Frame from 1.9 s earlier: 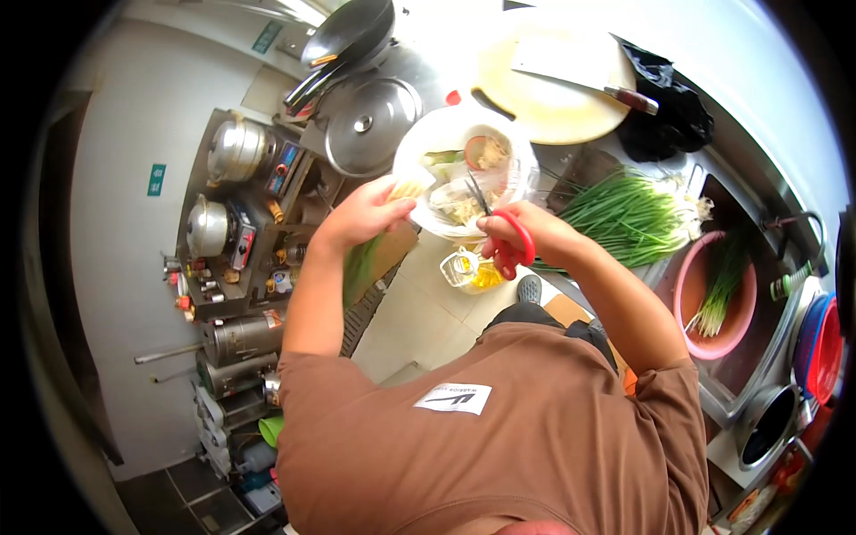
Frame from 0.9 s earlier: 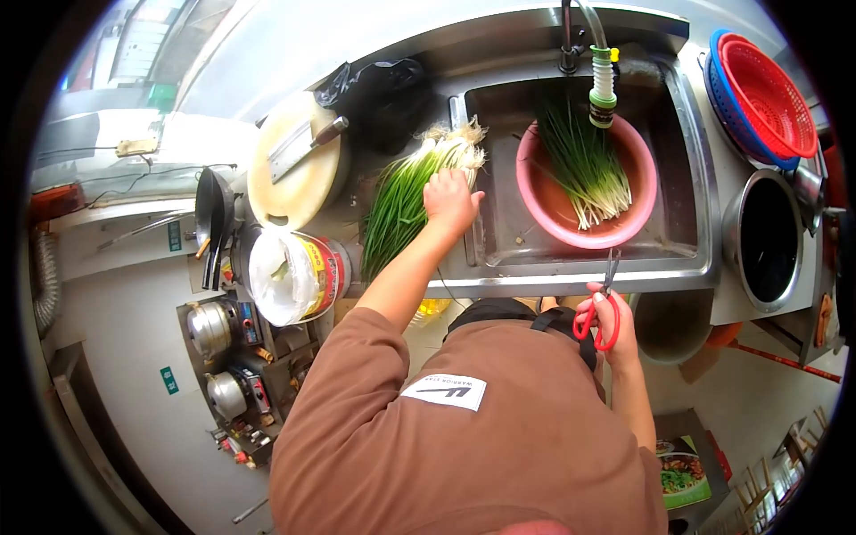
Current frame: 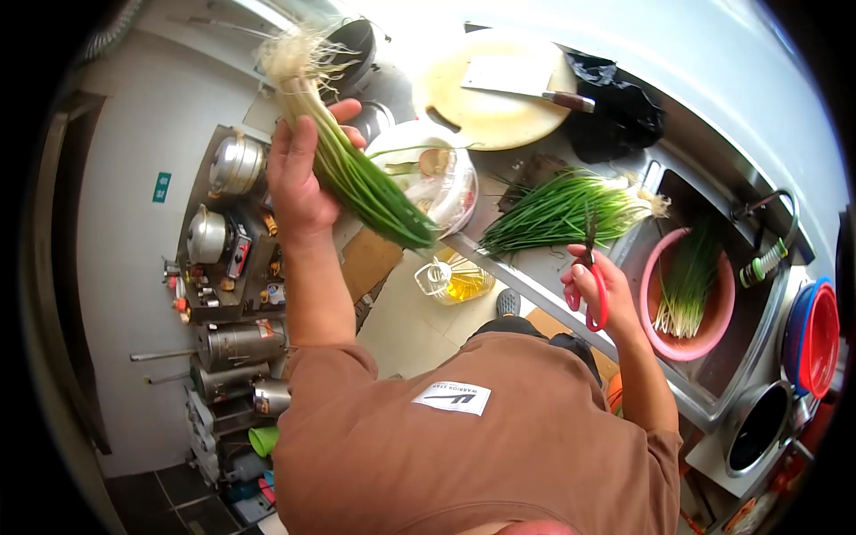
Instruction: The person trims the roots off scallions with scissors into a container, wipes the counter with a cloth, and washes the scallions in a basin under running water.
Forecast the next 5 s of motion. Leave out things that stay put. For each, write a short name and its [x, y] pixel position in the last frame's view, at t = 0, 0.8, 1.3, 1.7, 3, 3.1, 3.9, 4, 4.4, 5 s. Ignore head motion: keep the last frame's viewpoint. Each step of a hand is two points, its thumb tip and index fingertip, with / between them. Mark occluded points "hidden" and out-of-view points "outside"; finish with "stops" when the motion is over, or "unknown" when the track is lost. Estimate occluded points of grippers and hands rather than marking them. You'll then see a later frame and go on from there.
red-handled scissors: [588, 274] [404, 206] [401, 202] [423, 221] [663, 386] [661, 385] [514, 259] [457, 240] [404, 203] [404, 202]
bunch of scallions: [337, 150] [374, 217] [380, 216] [338, 220] [686, 285] stops
bunch of scallions: hidden hidden hidden hidden [579, 196] [586, 194] [327, 187] [342, 213] [353, 238] [351, 243]
left hand: [305, 120]/[326, 102] [367, 206]/[362, 187] [374, 208]/[372, 192] [350, 190]/[349, 173] [636, 230]/[638, 207] [640, 224]/[642, 204] [342, 139]/[341, 127] [365, 166]/[363, 153] [372, 185]/[375, 172] [375, 194]/[382, 184]
right hand: [575, 267]/[570, 252] [384, 214]/[398, 213] [380, 203]/[397, 218] [407, 216]/[418, 239] [669, 376]/[661, 367] [668, 374]/[659, 365] [486, 254]/[484, 237] [435, 243]/[438, 233] [377, 200]/[389, 203] [384, 200]/[401, 216]

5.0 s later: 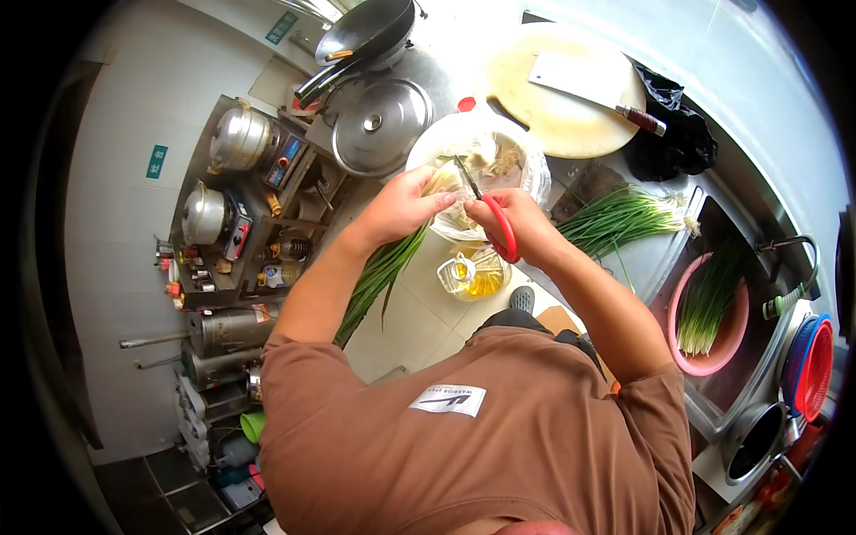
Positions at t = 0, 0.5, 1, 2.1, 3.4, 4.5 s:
red-handled scissors: [490, 211] [578, 293] [683, 421] [687, 343] [503, 224] [686, 414]
bunch of scallions: [397, 245] [411, 152] [712, 287] [709, 302] [709, 302] hidden
bunch of scallions: hidden hidden hidden [605, 140] [405, 262] [706, 289]
left hand: [455, 197]/[459, 185] [497, 137]/[496, 104] [735, 358]/[748, 355] [651, 118]/[650, 107] [460, 216]/[461, 217] [736, 358]/[749, 357]
right hand: [468, 207]/[482, 227] [574, 282]/[556, 285] [692, 412]/[681, 402] [689, 335]/[678, 326] [481, 221]/[499, 236] [694, 404]/[679, 398]

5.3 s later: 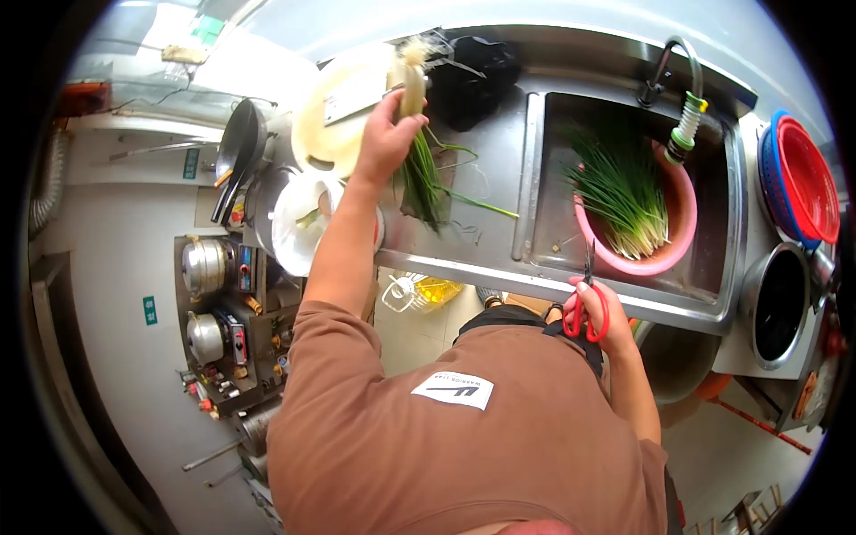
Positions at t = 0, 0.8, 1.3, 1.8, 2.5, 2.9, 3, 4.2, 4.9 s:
red-handled scissors: [587, 297] [309, 257] [300, 249] [308, 248] [618, 335] [651, 333] [653, 325] [571, 308] [581, 318]
bunch of scallions: [415, 140] [294, 308] [304, 309] [297, 307] [574, 164] [625, 194] stops
left hand: [416, 118]/[418, 97] [257, 266]/[273, 256] [268, 262]/[286, 257] [263, 264]/[275, 257] [634, 223]/[658, 213] [499, 215]/[502, 211] [494, 214]/[497, 211] [436, 187]/[423, 174] [418, 174]/[416, 160]
right hand: [582, 283]/[571, 282] [298, 268]/[303, 256] [285, 257]/[303, 256] [293, 253]/[315, 262] [617, 321]/[606, 315] [651, 319]/[640, 315] [653, 311]/[642, 307] [563, 289]/[563, 289] [574, 302]/[572, 301]

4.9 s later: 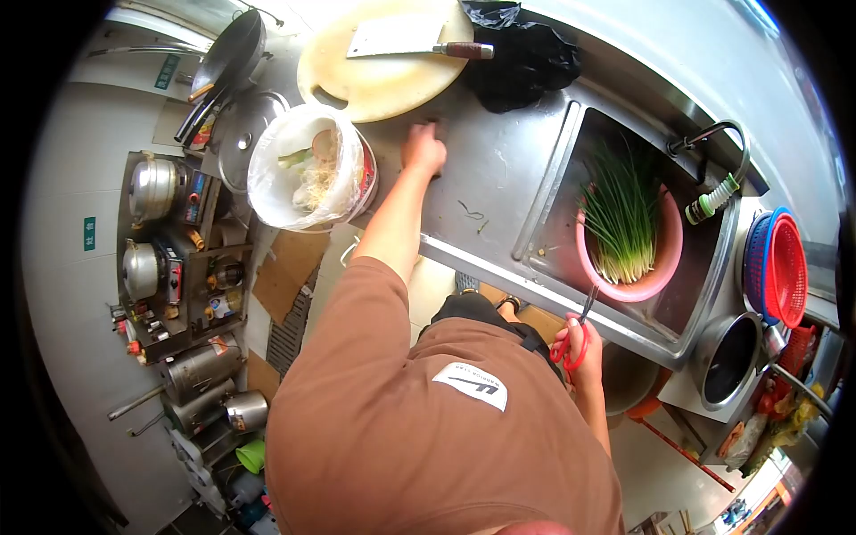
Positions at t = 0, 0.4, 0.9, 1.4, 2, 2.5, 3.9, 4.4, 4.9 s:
red-handled scissors: [575, 334] [581, 324] [582, 326] [592, 341] [582, 328] [583, 336] [554, 305] [475, 211] [471, 212]
brown cloth: [428, 136] [406, 154] [532, 178] [495, 125] [438, 191] [561, 229] [468, 178] stops
left hand: [436, 142]/[436, 126] [405, 173]/[399, 151] [513, 189]/[519, 168] [499, 144]/[500, 127] [435, 202]/[440, 182] [547, 241]/[556, 225] [411, 213]/[408, 199] [279, 213]/[300, 215] [438, 262]/[442, 259]
right hand: [573, 319]/[567, 315] [578, 307]/[570, 305] [577, 310]/[571, 308] [589, 327]/[583, 323] [580, 315]/[574, 311] [581, 322]/[576, 317] [538, 294]/[547, 282] [474, 221]/[489, 206] [487, 224]/[489, 207]

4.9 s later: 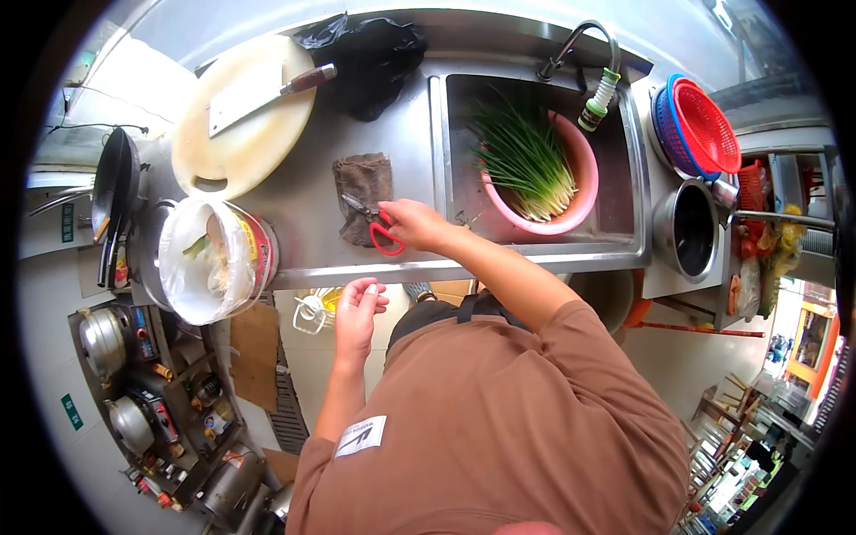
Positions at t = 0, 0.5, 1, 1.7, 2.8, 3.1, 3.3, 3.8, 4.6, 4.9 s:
pink plastic basin: [538, 173] [530, 173] [513, 175] stops
left hand: [370, 286]/[373, 281] [449, 273]/[442, 265] [484, 282]/[475, 275] [489, 270]/[480, 263] [472, 292]/[464, 286] stops
right hand: [398, 229]/[393, 212] [482, 207]/[486, 202] [574, 91]/[573, 85] [550, 145]/[548, 136] [521, 182]/[521, 175] [522, 189]/[524, 186] [521, 187]/[524, 183] [518, 189]/[523, 179] [527, 199]/[523, 195] [521, 193]/[520, 189]

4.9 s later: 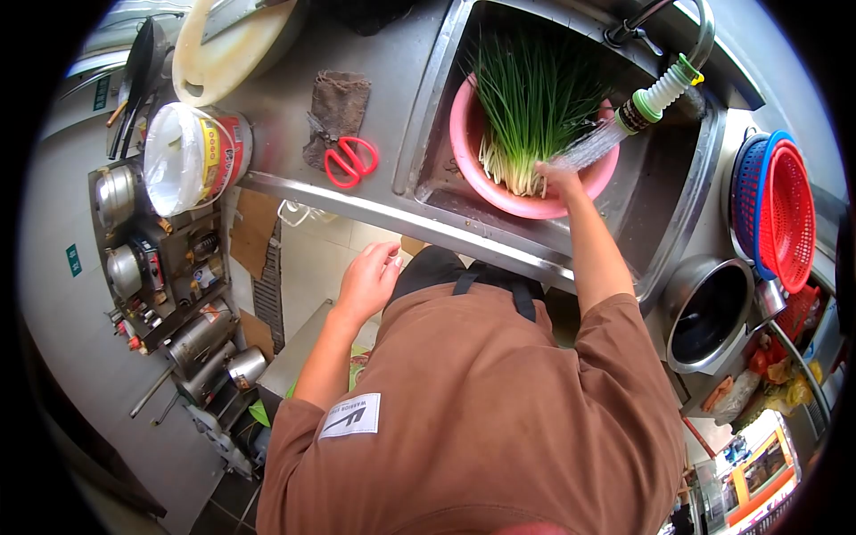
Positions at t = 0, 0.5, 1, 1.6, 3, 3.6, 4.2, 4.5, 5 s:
left hand: [398, 261]/[397, 248] [399, 262]/[398, 251] [535, 160]/[526, 160] [548, 149]/[556, 153] [528, 156]/[531, 160] [525, 158]/[524, 157] [538, 161]/[528, 153] [543, 164]/[538, 155] [540, 166]/[538, 153]
right hand: [536, 163]/[541, 159] [551, 152]/[555, 144] [555, 162]/[551, 156] [562, 165]/[561, 154] [632, 161]/[640, 163] [546, 158]/[547, 155] [554, 161]/[553, 157] [553, 158]/[555, 155] [545, 138]/[552, 137]

